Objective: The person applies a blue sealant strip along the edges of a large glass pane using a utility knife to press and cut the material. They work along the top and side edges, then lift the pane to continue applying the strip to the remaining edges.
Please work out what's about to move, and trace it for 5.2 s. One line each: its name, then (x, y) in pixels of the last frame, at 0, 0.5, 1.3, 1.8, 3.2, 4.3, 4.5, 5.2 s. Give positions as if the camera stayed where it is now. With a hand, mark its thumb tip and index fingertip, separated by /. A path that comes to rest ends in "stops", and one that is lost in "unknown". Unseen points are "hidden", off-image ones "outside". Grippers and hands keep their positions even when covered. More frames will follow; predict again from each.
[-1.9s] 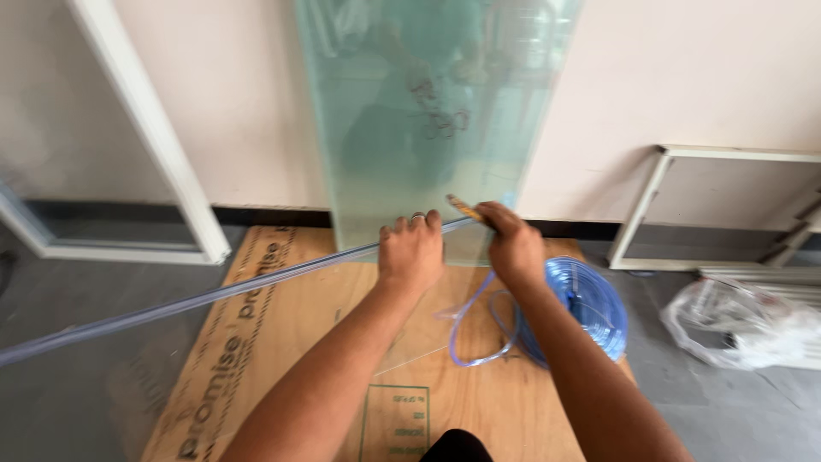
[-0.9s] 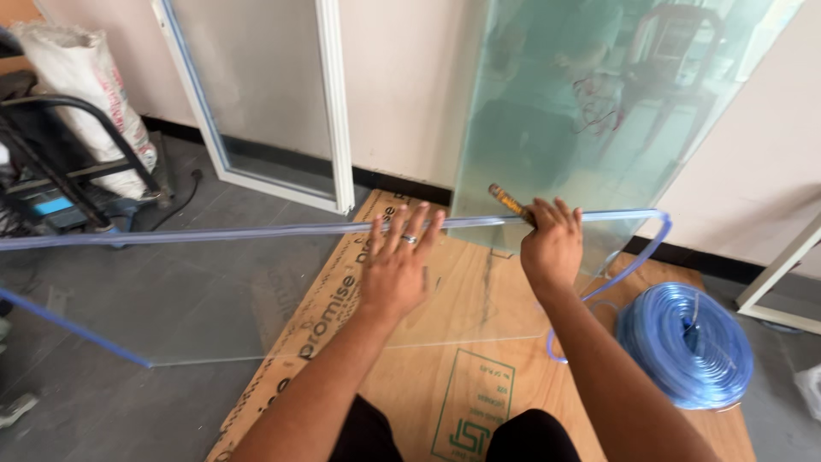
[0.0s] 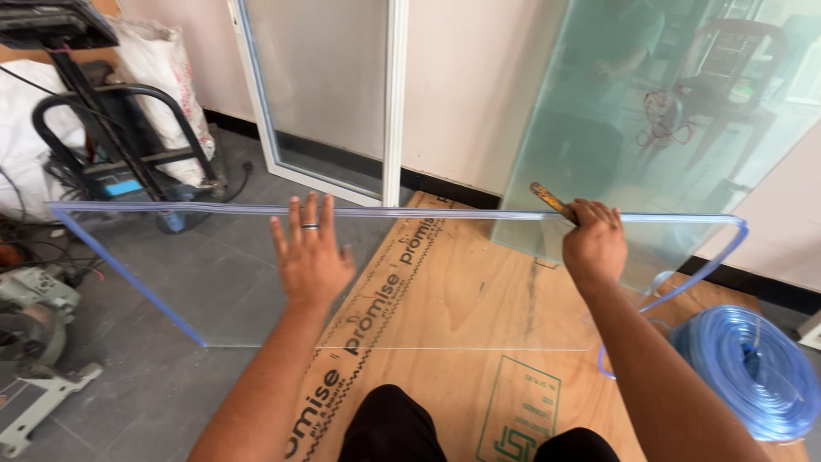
large clear glass pane: (400, 287) (394, 289) (398, 284) (396, 283) (395, 293) (485, 286) (488, 285) (476, 280)
utility knife: (555, 204) (554, 203) (552, 204) (549, 206) (571, 219) (685, 239) (680, 242) (673, 227)
blue sealant strip: (410, 213) (398, 209) (400, 205) (401, 207) (435, 215) (531, 221) (533, 224) (526, 222)
left hand: (347, 246)/(324, 191) (259, 247)/(227, 184) (218, 240)/(190, 180) (189, 241)/(168, 180) (528, 228)/(520, 216) (664, 232)/(660, 223) stops
right hand: (583, 220)/(571, 205) (580, 219)/(570, 205) (581, 215)/(572, 209) (580, 221)/(571, 209) (602, 244)/(589, 217) (688, 256)/(690, 247) (681, 259)/(683, 251) (678, 251)/(678, 245)

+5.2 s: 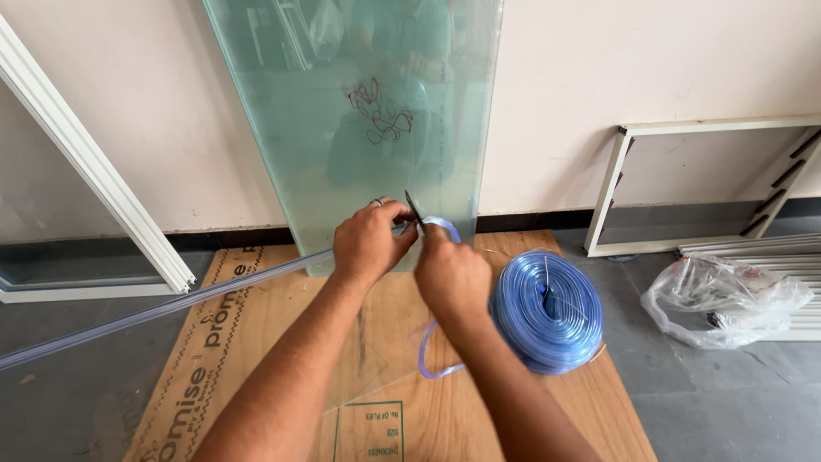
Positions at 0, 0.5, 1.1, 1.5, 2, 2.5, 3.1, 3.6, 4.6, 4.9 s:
large clear glass pane: (192, 391) (173, 398) (174, 397) (174, 398) (171, 397) (173, 395) (169, 389) (177, 391) (180, 391) (185, 391)
utility knife: (418, 218) (426, 225) (428, 226) (438, 202) (440, 203) (426, 221) (425, 214) (428, 231) (419, 210) (455, 196)
right hand: (431, 242)/(432, 234) (436, 241)/(438, 237) (435, 242)/(440, 239) (440, 228)/(445, 220) (448, 225)/(454, 209) (436, 243)/(442, 236) (435, 243)/(442, 235) (438, 248)/(444, 241) (431, 227)/(435, 227) (451, 225)/(459, 217)

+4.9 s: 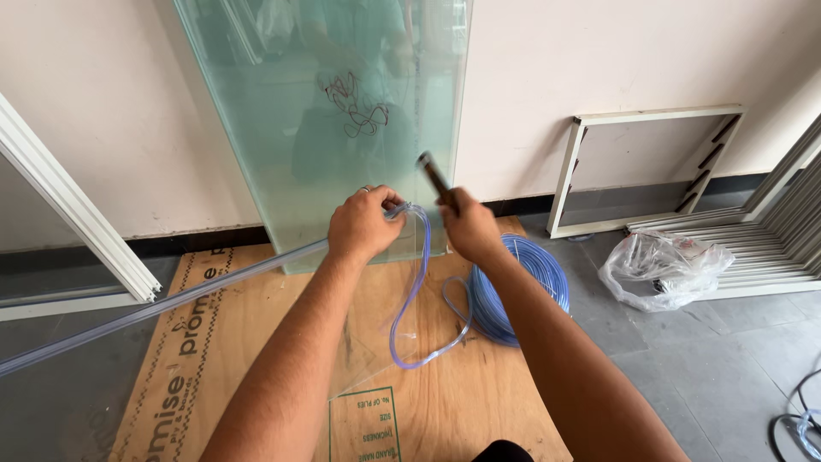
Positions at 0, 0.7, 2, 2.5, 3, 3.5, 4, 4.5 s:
large clear glass pane: (192, 388) (186, 391) (181, 391) (191, 386) (186, 392) (181, 393) (175, 400) (153, 416)
utility knife: (439, 184) (417, 205) (455, 189) (445, 209) (436, 228) (433, 209) (424, 204) (428, 203)
blue sealant strip: (250, 271) (243, 276) (240, 274) (252, 272) (247, 276) (245, 271) (241, 271) (216, 281)
left hand: (404, 216)/(398, 208) (403, 211)/(398, 205) (406, 225)/(393, 204) (392, 238)/(400, 200) (399, 248)/(401, 197) (386, 239)/(393, 202) (386, 234)/(394, 196) (152, 348)/(135, 313)
right hand: (437, 211)/(443, 203) (428, 217)/(427, 212) (437, 211)/(433, 207) (432, 195)/(430, 189) (424, 231)/(425, 222) (420, 221)/(419, 209) (415, 217)/(417, 211) (415, 217)/(415, 217)

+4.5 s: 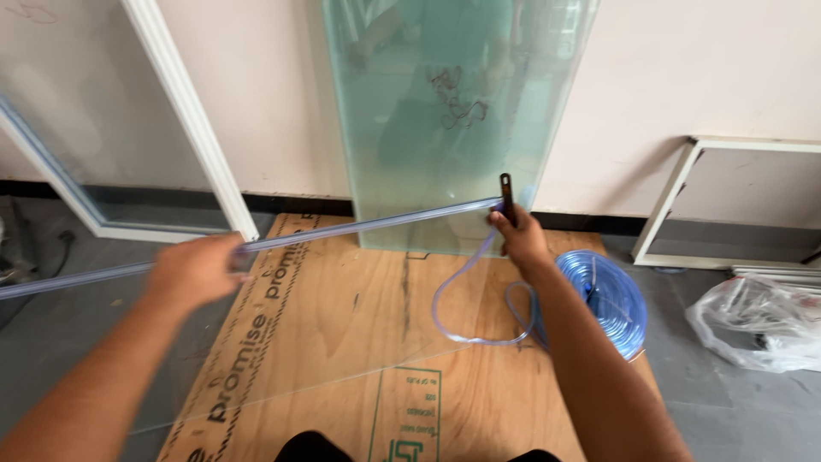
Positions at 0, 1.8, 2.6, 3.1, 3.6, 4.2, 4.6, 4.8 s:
large clear glass pane: (244, 336) (364, 81) (326, 81) (316, 57) (294, 56) (291, 15) (290, 0) outside
blue sealant strip: (308, 236) outside outside outside hidden hidden hidden hidden
left hand: (251, 281)/(243, 250) (166, 205)/(146, 200) unknown

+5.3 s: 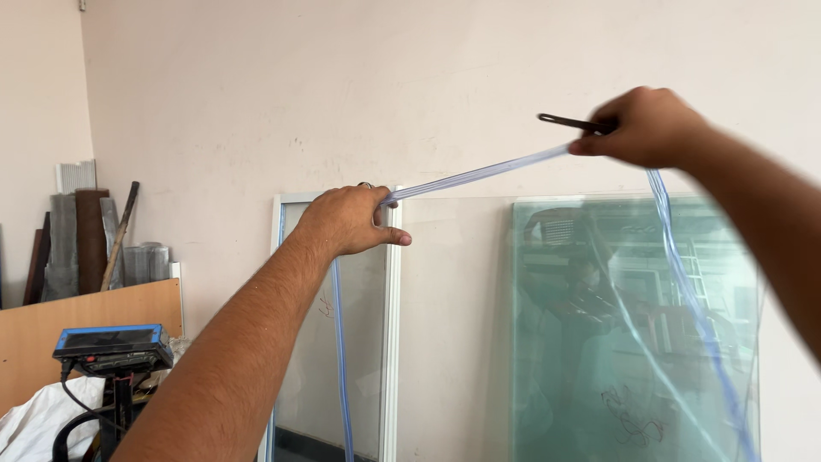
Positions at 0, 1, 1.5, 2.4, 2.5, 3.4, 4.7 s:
large clear glass pane: (539, 382) (523, 385) (521, 387) (516, 390) (514, 389) (504, 381) (480, 385)
utility knife: (575, 123) (620, 111) (633, 103) (651, 127) (689, 122) (721, 137) (749, 93)
blue sealant strip: (468, 176) (497, 176) (511, 173) (531, 180) (541, 176) (576, 182) (603, 166)
left hand: (415, 248)/(383, 204) (446, 256)/(419, 205) (442, 256)/(420, 218) (486, 257)/(468, 200) (489, 252)/(477, 192) (519, 256)/(493, 220) (548, 247)/(527, 155)
right hand: (572, 153)/(597, 140) (619, 144)/(650, 130) (628, 142)/(651, 130) (645, 160)/(658, 151) (673, 154)/(688, 151) (718, 163)/(727, 159) (736, 124)/(737, 122)

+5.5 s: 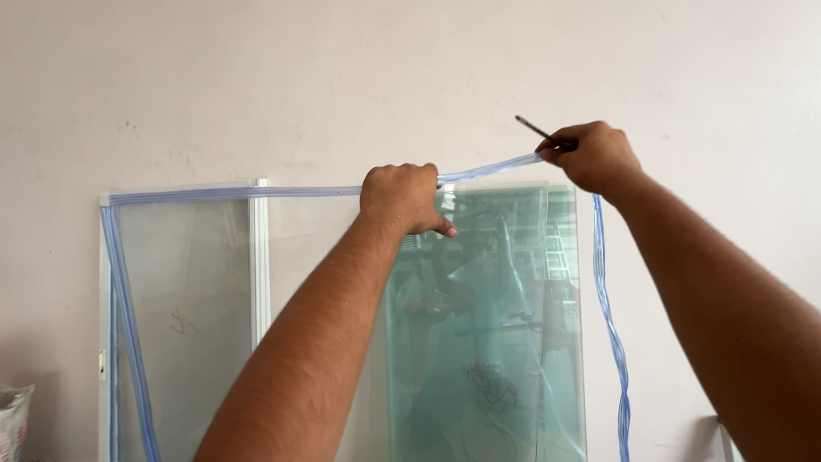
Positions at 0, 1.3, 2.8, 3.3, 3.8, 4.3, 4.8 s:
large clear glass pane: (340, 382) (326, 378) (319, 367) (317, 356) (319, 354) (325, 348) (323, 346)
utility knife: (543, 133) (544, 142) (551, 150) (555, 159) (553, 147) (546, 153) (550, 156)
blue sealant strip: (481, 171) (497, 174) (522, 177) (522, 185) (525, 176) (537, 179) (537, 183)
left hand: (454, 242)/(424, 195) (488, 237)/(451, 196) (526, 236)/(479, 214) (519, 236)/(479, 207) (526, 224)/(481, 203) (542, 230)/(503, 207) (542, 230)/(501, 208)
right hand: (546, 157)/(547, 157) (547, 163)/(543, 161) (556, 175)/(546, 173) (555, 183)/(546, 181) (561, 172)/(553, 169) (554, 175)/(546, 174) (557, 181)/(546, 179)

